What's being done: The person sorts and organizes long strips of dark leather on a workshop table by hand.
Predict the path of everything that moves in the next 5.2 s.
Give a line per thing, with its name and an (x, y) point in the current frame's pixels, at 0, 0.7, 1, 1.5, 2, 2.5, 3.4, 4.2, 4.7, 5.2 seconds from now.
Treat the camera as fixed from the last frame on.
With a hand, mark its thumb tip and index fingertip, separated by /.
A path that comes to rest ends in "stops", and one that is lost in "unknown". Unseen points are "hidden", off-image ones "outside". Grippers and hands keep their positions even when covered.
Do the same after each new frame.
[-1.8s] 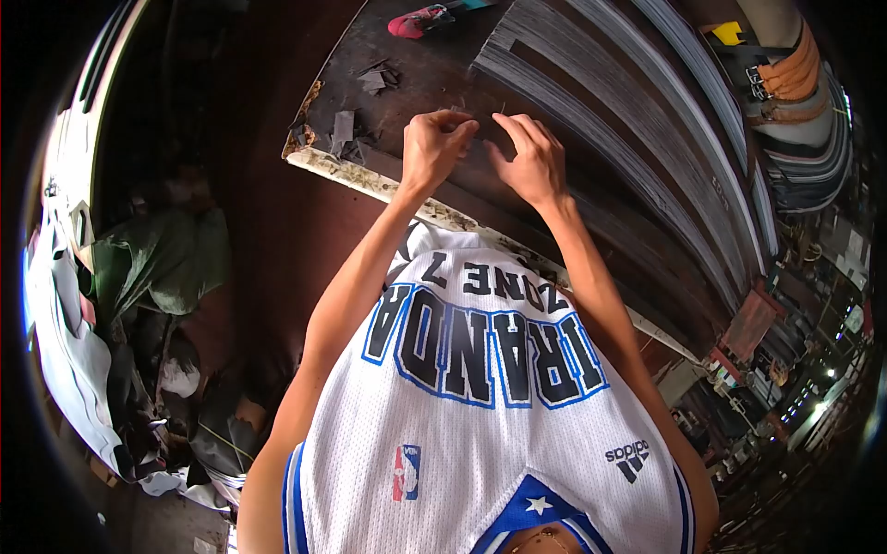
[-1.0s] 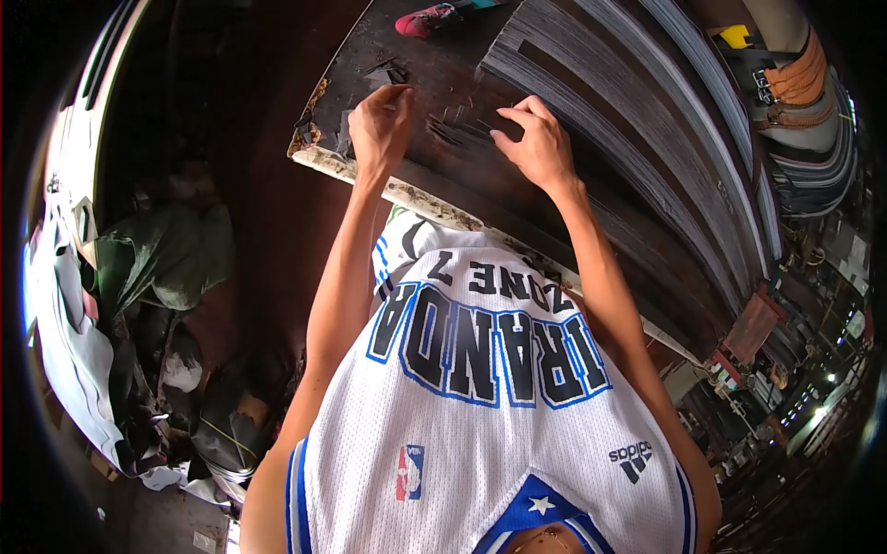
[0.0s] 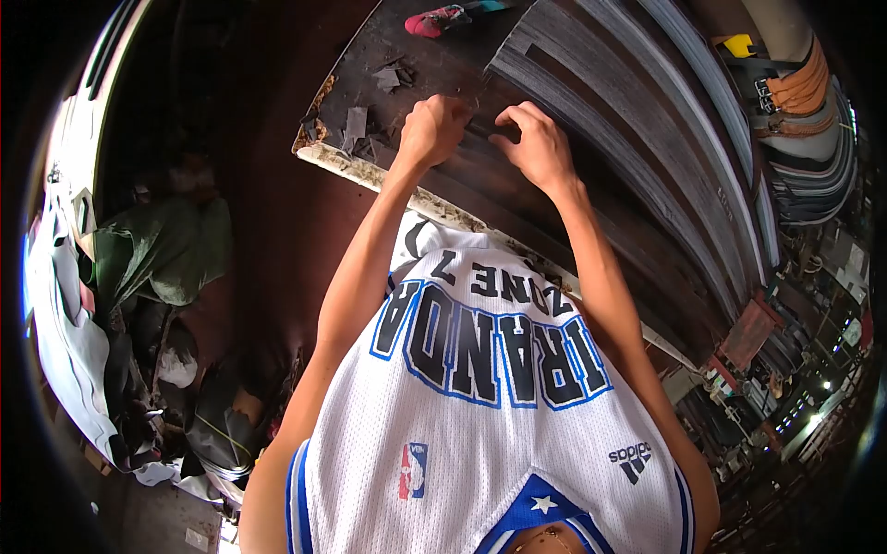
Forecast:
left hand: (462, 116)/(465, 110) (476, 112)/(477, 111) (468, 110)/(472, 107) (469, 115)/(472, 113) (468, 112)/(471, 116) (474, 111)/(472, 116) (494, 85)/(488, 87) (458, 106)/(454, 100) stops
right hand: (497, 137)/(504, 122) (493, 135)/(502, 121) (499, 130)/(505, 117) (499, 138)/(504, 126) (497, 137)/(503, 124) (496, 137)/(503, 125) (515, 124)/(526, 111) (484, 130)/(491, 116) (493, 123)/(502, 110) (489, 122)/(496, 109)

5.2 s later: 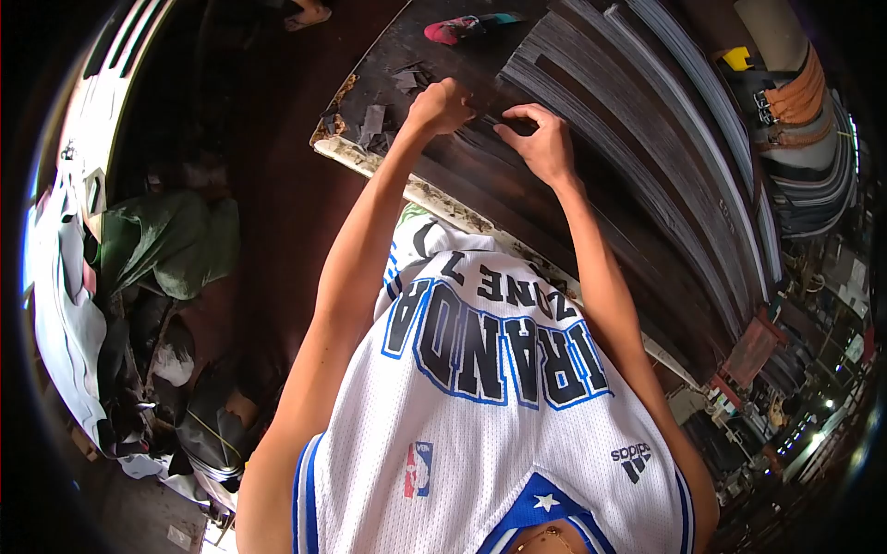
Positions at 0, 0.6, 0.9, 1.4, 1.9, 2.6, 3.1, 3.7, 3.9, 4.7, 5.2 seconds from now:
bundle of long dark leather strips: (604, 226) (604, 224) (601, 224) (601, 224) (603, 224) (612, 219) (622, 228) (622, 230) (616, 229) stops
left hand: (471, 114)/(466, 106) (471, 114)/(466, 108) (470, 114)/(465, 107) (469, 115)/(465, 108) (471, 105)/(471, 106) (501, 103)/(497, 105) (525, 111)/(524, 113) (529, 123)/(529, 120) (518, 124)/(520, 121) (512, 122)/(509, 111) (515, 123)/(513, 109)
right hand: (500, 127)/(507, 115) (499, 126)/(505, 117) (495, 126)/(502, 114) (493, 127)/(501, 115) (497, 125)/(504, 114) (524, 123)/(532, 111) (534, 139)/(546, 123) (537, 147)/(549, 129) (530, 147)/(540, 128) (521, 145)/(529, 127) (522, 146)/(533, 128)

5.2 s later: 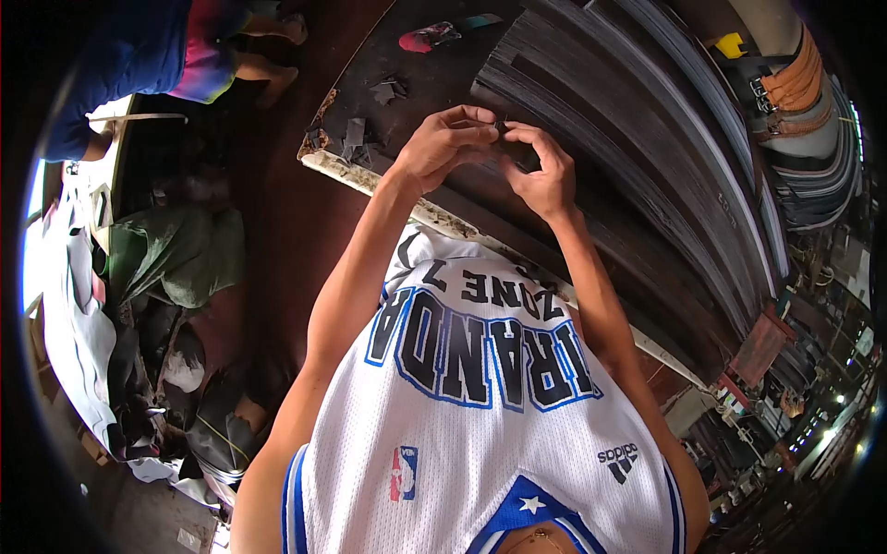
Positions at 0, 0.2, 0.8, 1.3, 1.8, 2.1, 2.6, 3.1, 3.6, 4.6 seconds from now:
bundle of long dark leather strips: (600, 237) (603, 235) (604, 241) (605, 241) (607, 240) (605, 242) (592, 231) (587, 243) (568, 222) (669, 172)
left hand: (491, 131)/(491, 117) (494, 132)/(491, 122) (498, 132)/(498, 126) (493, 127)/(500, 123) (489, 130)/(500, 119) (490, 131)/(495, 126) (485, 126)/(478, 116) (491, 126)/(488, 115) (451, 96)/(437, 90) unknown
right hand: (502, 154)/(510, 135) (503, 153)/(510, 135) (502, 160)/(510, 142) (509, 157)/(511, 141) (510, 152)/(513, 133) (508, 155)/(510, 135) (491, 143)/(500, 118) (493, 139)/(503, 117) (466, 144)/(492, 112) (691, 243)/(707, 243)

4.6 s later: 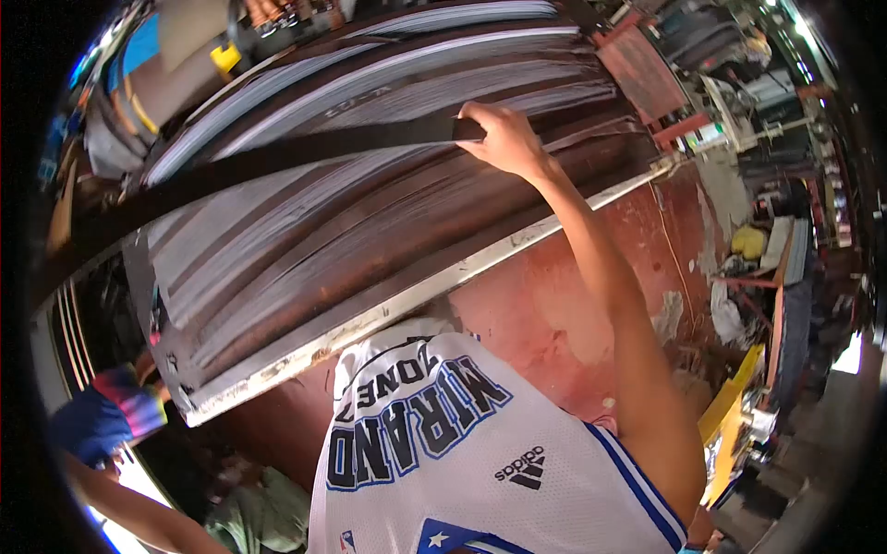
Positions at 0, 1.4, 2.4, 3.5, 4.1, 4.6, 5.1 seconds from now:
bundle of long dark leather strips: (374, 137) (391, 256) (381, 323) (367, 333) (368, 333) (338, 330) (308, 332)
left hand: (73, 398)/(74, 404) (113, 454)/(115, 463) (150, 461)/(153, 466) (162, 450)/(164, 452) (164, 444)/(165, 447) (168, 431)/(170, 435) (184, 409)/(188, 412)
right hand: (458, 138)/(463, 119) (638, 121)/(619, 102) (634, 204)/(623, 189) (631, 213)/(620, 187) (458, 291)/(442, 265) (379, 329)/(355, 293) (388, 300)/(372, 273)

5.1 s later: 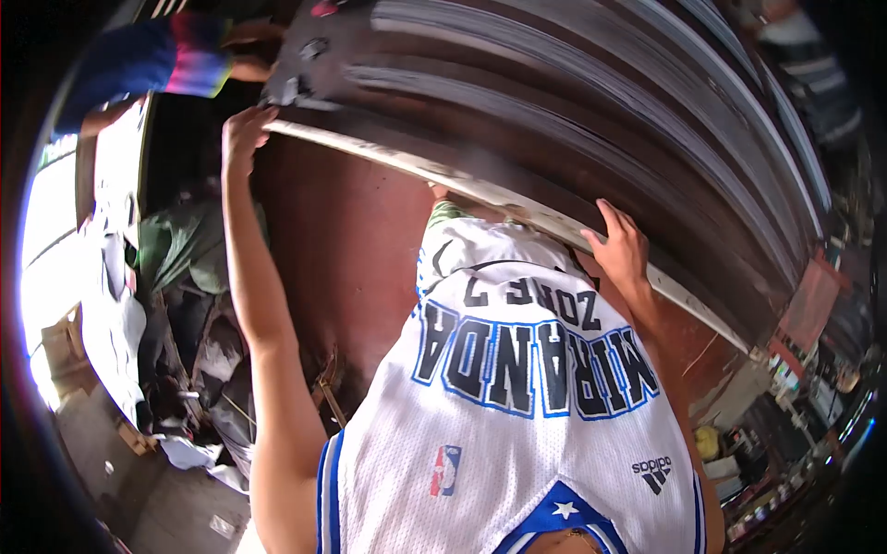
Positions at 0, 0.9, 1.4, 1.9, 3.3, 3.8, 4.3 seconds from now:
bundle of long dark leather strips: (506, 177) (523, 187) (534, 188) (541, 188) (547, 197) (549, 203) (552, 208)
left hand: (274, 109)/(273, 115) (400, 103)/(395, 98) (414, 103)/(406, 111) (406, 108)/(399, 116) (408, 123)/(397, 119) (404, 126)/(396, 126) (390, 118)/(385, 122)
right hand: (586, 231)/(600, 200) (511, 190)/(526, 147) (526, 182)/(538, 153) (533, 188)/(541, 165) (557, 223)/(569, 192) (572, 237)/(585, 205) (613, 255)/(629, 231)

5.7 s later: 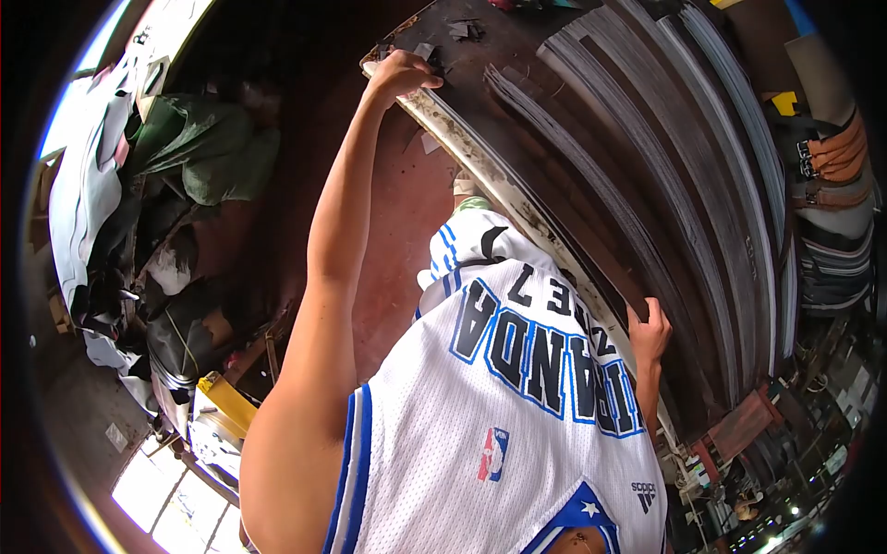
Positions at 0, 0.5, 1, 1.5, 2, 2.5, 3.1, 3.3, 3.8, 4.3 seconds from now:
bundle of long dark leather strips: (561, 205) (560, 201) (562, 206) (560, 231) (571, 259) (596, 282) (602, 308) (607, 313) (599, 313) (583, 280)
left hand: (440, 82)/(429, 76) (437, 84)/(427, 78) (437, 84)/(429, 79) (419, 81)/(416, 76) (367, 60)/(365, 57) (308, 30)/(315, 24) (284, 26)/(291, 21) (285, 25)/(292, 21) (281, 18)/(286, 16) (313, 26)/(310, 26)
right hand: (631, 303)/(643, 301) (631, 303)/(642, 300) (630, 305)/(641, 302) (641, 362)/(653, 357) (647, 395)/(661, 385) (675, 425)/(686, 413) (678, 437)/(685, 426) (679, 437)/(685, 428) (669, 430)/(697, 408) (658, 397)/(669, 382)

